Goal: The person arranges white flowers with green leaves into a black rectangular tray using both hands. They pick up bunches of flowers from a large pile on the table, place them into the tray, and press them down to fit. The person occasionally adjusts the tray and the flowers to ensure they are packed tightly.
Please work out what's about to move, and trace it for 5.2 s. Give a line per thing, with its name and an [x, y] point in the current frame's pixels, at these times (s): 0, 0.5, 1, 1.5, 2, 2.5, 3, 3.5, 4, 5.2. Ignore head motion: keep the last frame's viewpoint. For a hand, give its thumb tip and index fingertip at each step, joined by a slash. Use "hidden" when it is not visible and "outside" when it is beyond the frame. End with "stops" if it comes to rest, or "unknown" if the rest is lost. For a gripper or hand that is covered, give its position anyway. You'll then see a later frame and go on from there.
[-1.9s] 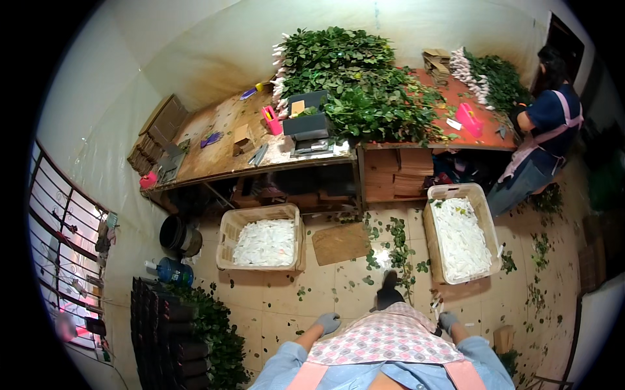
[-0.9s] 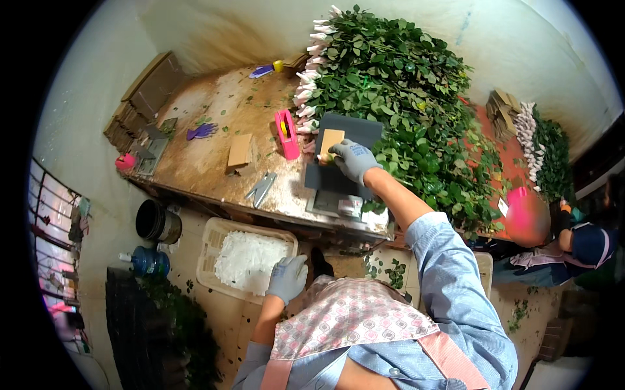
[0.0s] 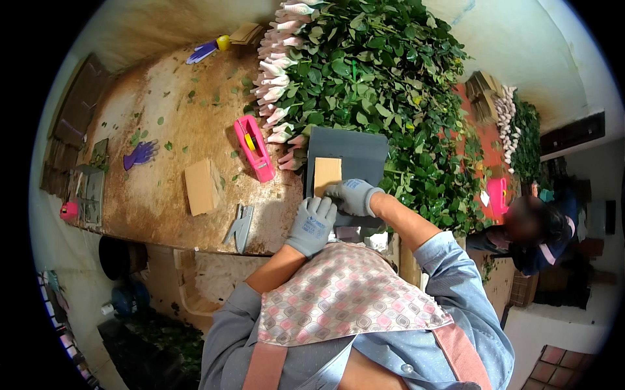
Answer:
pale pink rose with leafy stem: [356, 203] [339, 209] [377, 211] stops
pale pink rose with leafy stem: hidden hidden hidden hidden hidden [389, 146] [391, 137] [421, 85] [401, 178] [377, 201]
white mesh bud sleeve: hidden hidden hidden hidden hidden hidden hidden hidden [302, 187] [314, 204]
left hand: [331, 220]/[331, 210] [327, 223]/[329, 211] [292, 214]/[284, 200] [322, 221]/[327, 206] [320, 224]/[326, 210] [317, 222]/[324, 212] [320, 222]/[328, 208] [321, 222]/[329, 207] [324, 223]/[331, 208] [316, 204]/[320, 186]
right hand: [336, 203]/[328, 197] [332, 187]/[325, 177] [326, 190]/[321, 178] [328, 189]/[321, 177] [327, 186]/[321, 178] [386, 151]/[385, 148] [392, 145]/[390, 140] [433, 88]/[430, 79] [456, 182]/[452, 173] [338, 200]/[327, 191]

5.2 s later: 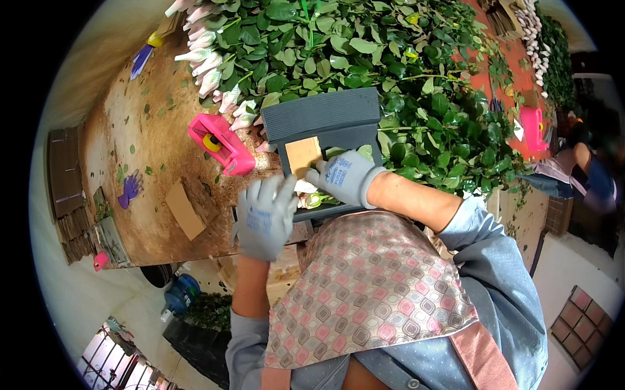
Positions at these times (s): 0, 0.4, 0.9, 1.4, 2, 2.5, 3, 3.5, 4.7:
pale pink rose with leafy stem: [376, 174] [375, 173] [368, 174] [394, 173] stops
rose with white sleeved bud: hidden hidden hidden hidden [388, 79] outside [347, 24] [330, 26] [330, 26]
leafy green rose stem: hidden hidden hidden hidden hidden hidden hidden [339, 73] outside
white mesh bud sleeve: [304, 186] [288, 184] [240, 194] stops
left hand: [296, 202]/[295, 180] [264, 195]/[261, 189] [316, 215]/[316, 197] [311, 214]/[313, 194] [308, 213]/[312, 193] [311, 210]/[314, 191] [313, 212]/[316, 194] [309, 212]/[313, 193] [313, 206]/[317, 188]
right hand: [327, 182]/[311, 173] [325, 179]/[310, 171] [321, 184]/[314, 177] [323, 154]/[313, 142] [386, 89]/[383, 87] outside [367, 26]/[364, 13] [348, 83]/[339, 77] [451, 20]/outside

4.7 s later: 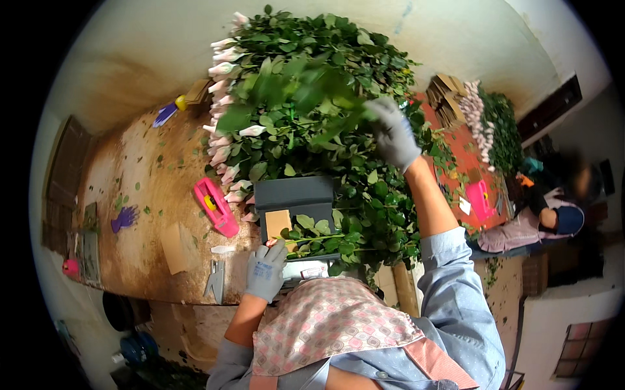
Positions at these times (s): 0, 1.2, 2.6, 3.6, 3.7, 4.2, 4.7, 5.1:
leafy green rose stem: [327, 107] [367, 109] hidden hidden hidden hidden hidden hidden
pale pink rose with leafy stem: hidden hidden [316, 159] [329, 115] [359, 78] [346, 203] [326, 222] [338, 230]
white mesh bud sleeve: hidden hidden hidden [256, 83] [289, 20] [252, 218] [268, 228] [276, 238]
right hand: [377, 122]/[361, 105] [411, 148]/[394, 124] [316, 165]/[308, 163] [336, 125]/[333, 116] [367, 90]/[364, 80] [359, 203]/[345, 191] [328, 223]/[322, 214] [295, 235]/[289, 228]

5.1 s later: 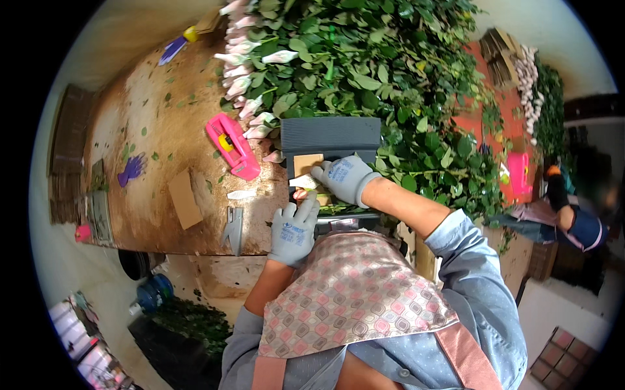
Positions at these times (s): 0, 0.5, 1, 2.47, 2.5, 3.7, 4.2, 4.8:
pale pink rose with leafy stem: [376, 180] [376, 181] [371, 180] [338, 184] stops
pale pink rose with leafy stem: hidden hidden hidden [397, 53] [403, 52] [382, 164] stops
white mesh bud sleeve: [303, 181] [295, 186] [262, 208] [247, 200] stops
white mesh bud sleeve: hidden hidden hidden [254, 76] [245, 75] [302, 168] [300, 168] [247, 185]
left hand: [309, 226]/[316, 202] [290, 187]/[288, 181] [267, 204]/[264, 183] [303, 221]/[313, 194] [304, 221]/[312, 195] [303, 205]/[309, 185] [279, 174]/[284, 169] [295, 205]/[298, 191]
right hand: [327, 182]/[319, 172] [321, 186]/[314, 175] [321, 187]/[316, 177] [422, 56]/[415, 47] [429, 60]/[421, 50] [326, 169]/[315, 158] stops

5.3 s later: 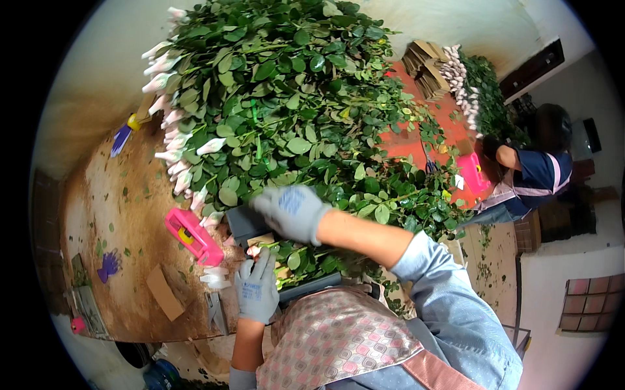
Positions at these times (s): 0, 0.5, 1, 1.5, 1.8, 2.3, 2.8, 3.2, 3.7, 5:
pale pink rose with leafy stem: hidden [289, 181] [302, 133] [347, 210] [344, 209] [338, 219] [335, 217] [333, 217] stops
white mesh bud sleeve: hidden hidden [183, 162] [261, 243] [265, 228] [258, 238] [257, 237] [228, 245] hidden hidden
left hand: [272, 278]/[272, 258] [271, 282]/[272, 258] [273, 277]/[273, 256] [276, 275]/[275, 255] [277, 271]/[276, 251] [271, 270]/[270, 253] [244, 250]/[244, 246] [217, 262]/[214, 259] [266, 248]/[263, 243] [233, 254]/[231, 246]
right hand: [269, 217]/[263, 207] [295, 191]/[293, 189] [317, 136]/[312, 130] [392, 203]/[378, 194] [380, 206]/[370, 197] [280, 234]/[277, 226] [280, 230]/[274, 223] [283, 229]/[273, 218] [279, 239]/[269, 226] [276, 240]/[265, 228]

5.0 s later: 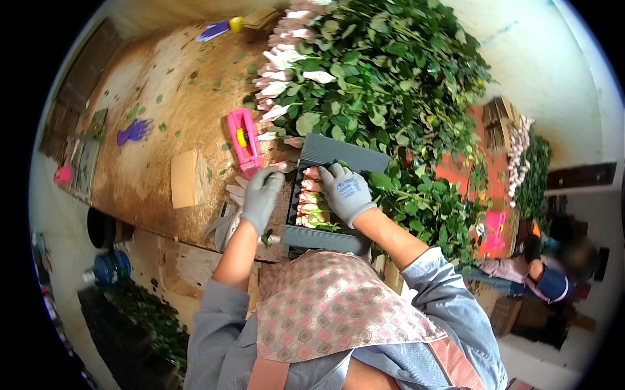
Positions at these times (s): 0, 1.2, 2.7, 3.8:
pale pink rose with leafy stem: [386, 191] [371, 201] [382, 186] [382, 186]
left hand: [284, 175]/[282, 169] [319, 217]/[326, 179] [259, 240]/[258, 223] [221, 241]/[216, 221]
right hand: [328, 185]/[324, 170] [380, 196]/[385, 186] [335, 200]/[333, 185] [354, 205]/[355, 187]

